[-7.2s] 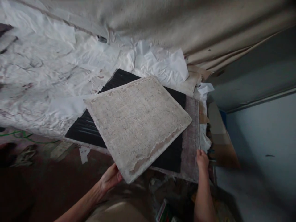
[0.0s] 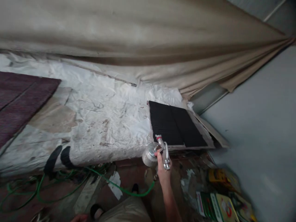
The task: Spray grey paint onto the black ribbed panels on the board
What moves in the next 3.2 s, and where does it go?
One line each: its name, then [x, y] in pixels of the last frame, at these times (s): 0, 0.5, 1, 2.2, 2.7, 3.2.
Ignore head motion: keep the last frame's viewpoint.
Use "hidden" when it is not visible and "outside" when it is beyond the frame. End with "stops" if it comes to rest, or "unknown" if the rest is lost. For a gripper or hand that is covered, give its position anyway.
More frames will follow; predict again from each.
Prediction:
silver spray gun with green hose: [156, 154] [174, 166] [188, 176] [196, 178] [196, 178] [193, 179]

